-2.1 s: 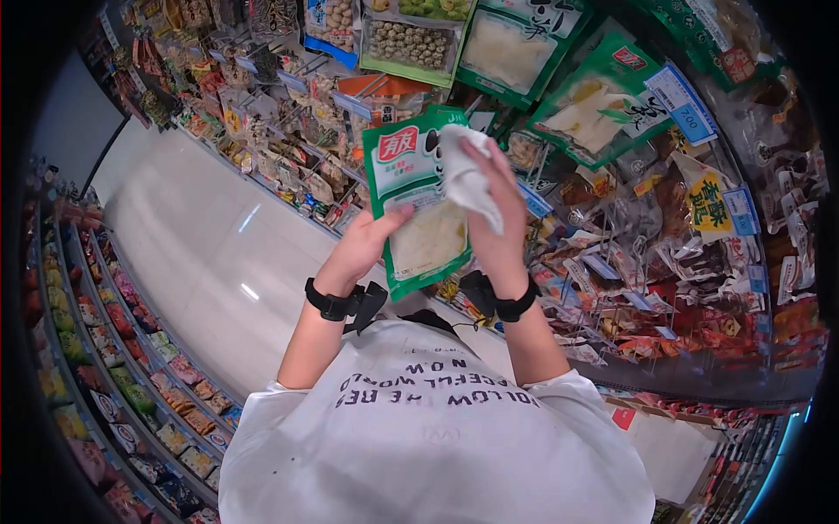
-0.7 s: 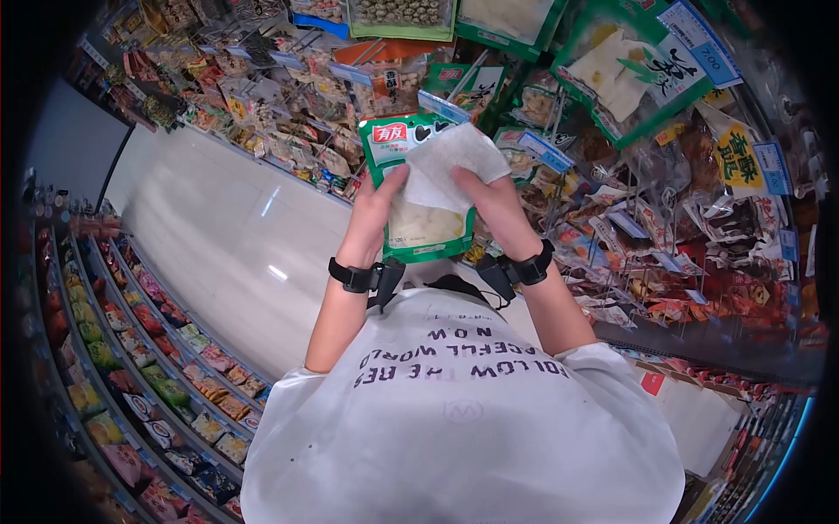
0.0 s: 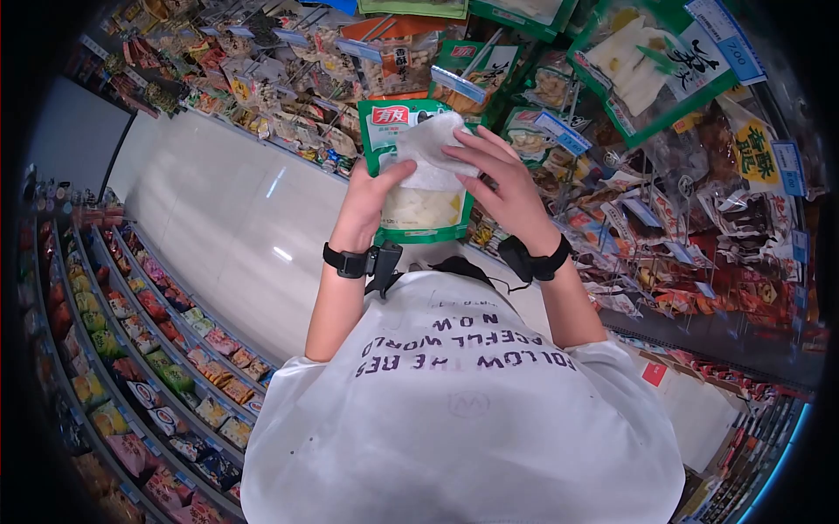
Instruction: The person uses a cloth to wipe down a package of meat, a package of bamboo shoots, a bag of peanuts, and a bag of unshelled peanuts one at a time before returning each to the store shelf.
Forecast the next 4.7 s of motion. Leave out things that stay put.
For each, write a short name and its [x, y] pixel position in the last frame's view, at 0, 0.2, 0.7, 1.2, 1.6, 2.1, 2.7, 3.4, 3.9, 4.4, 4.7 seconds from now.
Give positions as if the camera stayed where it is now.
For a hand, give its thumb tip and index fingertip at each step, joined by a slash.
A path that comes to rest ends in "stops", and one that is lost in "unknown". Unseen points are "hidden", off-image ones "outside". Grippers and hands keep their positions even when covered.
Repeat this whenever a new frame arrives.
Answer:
green bamboo shoot package: [417, 174] [424, 177] [411, 167] [399, 155] [408, 154] [406, 157] [417, 161] [431, 172] [385, 173] [387, 173] [373, 190]
white cloth: [433, 151] [449, 154] [423, 144] [412, 147] [429, 154] [431, 176] [440, 176] [448, 147] [424, 198] [426, 165] [436, 173]
left hand: [412, 163]/[410, 144] [422, 172]/[420, 154] [404, 166]/[407, 149] [391, 152]/[392, 136] [407, 161]/[396, 138] [410, 187]/[401, 157] [415, 174]/[405, 152] [433, 188]/[436, 177] [344, 181]/[368, 158] [357, 194]/[386, 166] [331, 206]/[355, 179]
right hand: [465, 186]/[452, 150] [486, 134]/[478, 116] [419, 180]/[404, 152] [442, 160]/[448, 124] [450, 154]/[470, 109] [445, 183]/[444, 142] [449, 183]/[445, 163] [466, 171]/[436, 139] [445, 215]/[413, 207] [443, 187]/[418, 165] [450, 194]/[428, 165]

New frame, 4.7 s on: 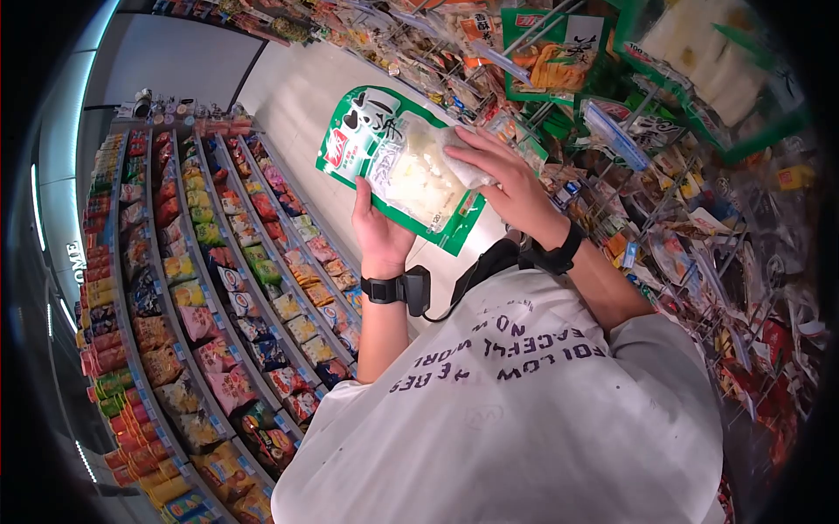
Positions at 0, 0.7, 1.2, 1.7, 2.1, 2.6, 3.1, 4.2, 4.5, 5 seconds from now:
green bamboo shoot package: [406, 164] [425, 152] [423, 166] [412, 174] [426, 184] [415, 185] [395, 165] [440, 188] [439, 196] [408, 183]
white cloth: [465, 157] [450, 209] [489, 182] [475, 169] [456, 161] [441, 155] [444, 179] [405, 204] [400, 180] [400, 235]
left hand: [358, 176]/[394, 151] [379, 172]/[417, 144] [374, 178]/[412, 147] [375, 192]/[425, 157] [373, 196]/[430, 163] [358, 195]/[406, 159] [423, 200]/[427, 161] [358, 199]/[396, 168] [370, 199]/[406, 174] [327, 206]/[356, 173]
right hand: [483, 180]/[451, 150] [469, 235]/[437, 231] [515, 204]/[479, 196] [483, 198]/[451, 180] [468, 184]/[442, 157] [468, 173]/[433, 142] [449, 211]/[435, 159] [425, 222]/[387, 206] [418, 204]/[383, 184] [420, 255]/[385, 253]

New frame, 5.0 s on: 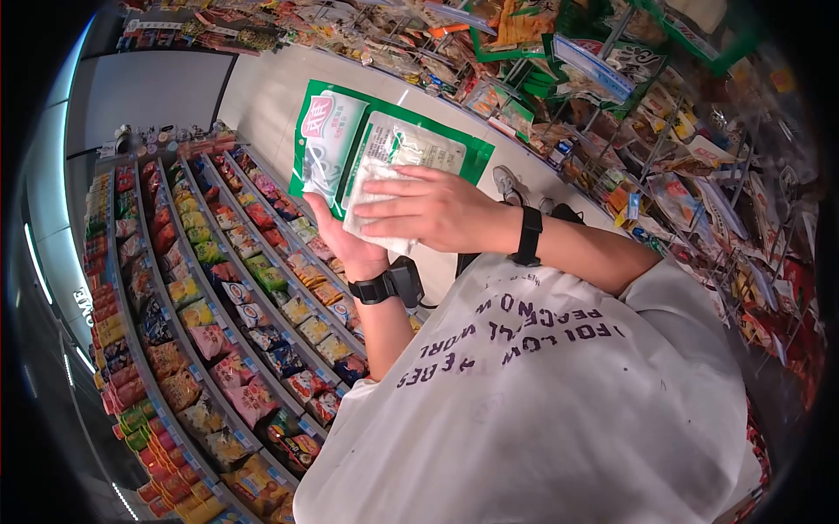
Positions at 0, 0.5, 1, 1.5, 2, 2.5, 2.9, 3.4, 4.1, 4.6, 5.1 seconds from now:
green bamboo shoot package: [387, 157] [377, 156] [379, 156] [348, 155] [348, 152] [360, 163] [305, 130] [435, 40] outside outside outside
white cloth: [383, 210] [407, 139] [393, 169] [390, 188] [396, 136] [369, 145] [343, 149] [331, 68] outside hidden outside
left hand: [306, 194]/[332, 157] [336, 191]/[372, 147] [335, 183]/[358, 151] [316, 185]/[332, 153] [331, 175]/[352, 141] [334, 185]/[363, 151] [311, 200]/[344, 144] [328, 64]/[331, 34] [294, 3]/outside outside outside
right hand: [408, 228]/[370, 230] [428, 161]/[398, 133] [419, 187]/[377, 180] [422, 200]/[388, 204] [427, 151]/[393, 139] [400, 165]/[354, 145] [359, 210]/[333, 132] [417, 79]/[424, 47] unknown

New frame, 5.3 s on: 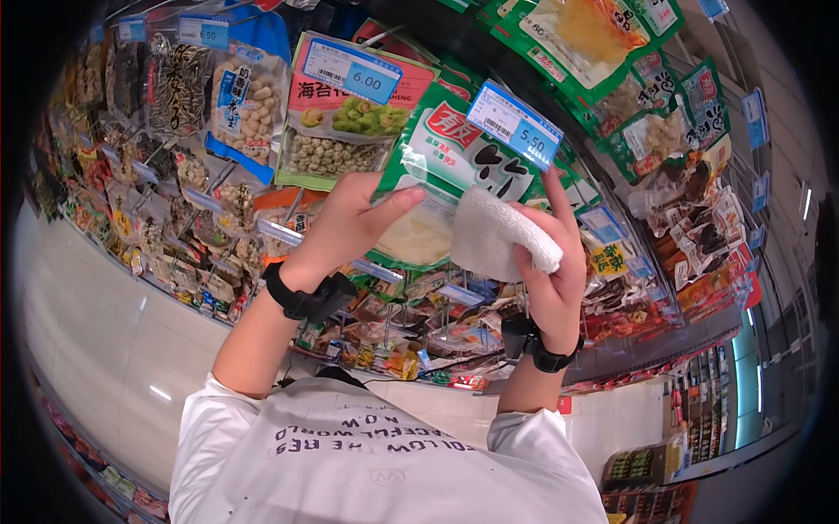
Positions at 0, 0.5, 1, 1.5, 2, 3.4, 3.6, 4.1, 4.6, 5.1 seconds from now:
white cloth: [501, 236] [458, 251] [345, 223] [347, 221] [369, 253] [349, 319] [349, 326] [356, 329] [370, 273] [258, 279]
pink and green seaweed peanut bag: [351, 118] [351, 118] [351, 118] [357, 123] [347, 150] [276, 261] [278, 272] [277, 289] stops
left hand: [422, 199]/[426, 191] [408, 192]/[414, 188] [289, 159]/[288, 133] [301, 158]/[288, 128] [298, 171]/[295, 146] [265, 296]/[260, 275] [259, 302]/[258, 285] [237, 277]/[254, 262] [242, 270]/[254, 259] [273, 315]/[271, 288]
right hand: [518, 246]/[510, 208] [473, 258]/[463, 219] [355, 222]/[349, 200] [356, 218]/[351, 196] [380, 240]/[371, 215] [354, 299]/[340, 284] [354, 308]/[339, 295] [358, 308]/[345, 299] [384, 269]/[379, 255] [286, 297]/[247, 272]

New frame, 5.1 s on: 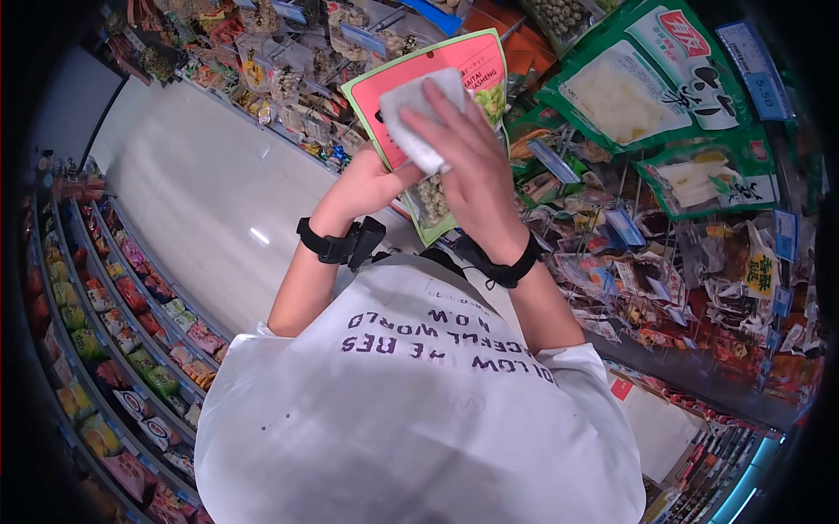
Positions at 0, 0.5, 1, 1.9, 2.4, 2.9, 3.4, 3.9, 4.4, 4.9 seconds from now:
white cloth: [425, 121] [359, 124] [371, 124] [366, 145] [335, 143] [299, 166] [360, 191] [395, 172] [493, 157] [502, 137]
pink and green seaweed peanut bag: [435, 138] [391, 143] [306, 136] [283, 139] [294, 135] [310, 147] [282, 147] [364, 105] [406, 117] [378, 113]
left hand: [426, 170]/[430, 141] [380, 184]/[380, 150] [277, 153]/[281, 126] [225, 160]/[255, 121] [239, 141]/[276, 105] [252, 157]/[283, 126] [225, 165]/[255, 125] [359, 148]/[348, 106] [364, 163]/[365, 125] [368, 162]/[376, 136]
right hand: [452, 152]/[414, 108] [391, 150]/[348, 126] [404, 152]/[361, 127] [404, 164]/[356, 153] [366, 154]/[330, 143] [330, 182]/[277, 174] [396, 203]/[341, 200] [364, 212]/[390, 124] [457, 174]/[460, 139] [510, 141]/[510, 118]

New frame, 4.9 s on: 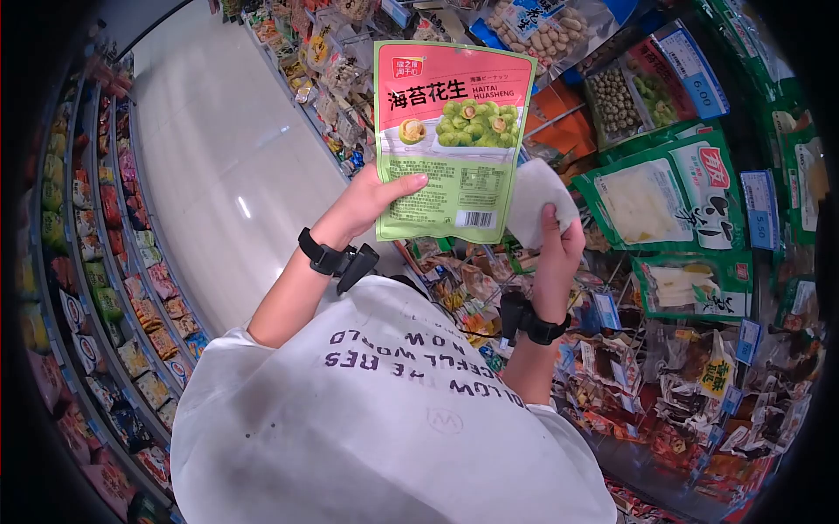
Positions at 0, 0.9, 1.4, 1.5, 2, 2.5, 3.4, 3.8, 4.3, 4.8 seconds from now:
white cloth: [539, 203] [473, 145] [464, 161] [487, 152] [487, 200] [507, 212] [567, 173] [537, 158] [567, 176] [594, 192]
pink and green seaweed peanut bag: [448, 141] [452, 167] [435, 160] [454, 171] [428, 167] [448, 149] [513, 183] [497, 103] [591, 147] [533, 107]
left hand: [425, 180]/[435, 160] [423, 215]/[432, 189] [401, 176]/[422, 166] [414, 183]/[439, 181] [359, 151]/[406, 148] [391, 148]/[438, 154] [467, 165]/[489, 178] [460, 150]/[474, 125] [514, 208]/[537, 179] [472, 144]/[454, 93]
right hand: [546, 209]/[550, 189] [481, 183]/[455, 135] [474, 197]/[454, 152] [485, 187]/[473, 138] [489, 230]/[470, 196] [504, 247]/[493, 205] [552, 204]/[560, 155] [512, 195]/[535, 144] [520, 226]/[550, 189] [597, 198]/[602, 180]

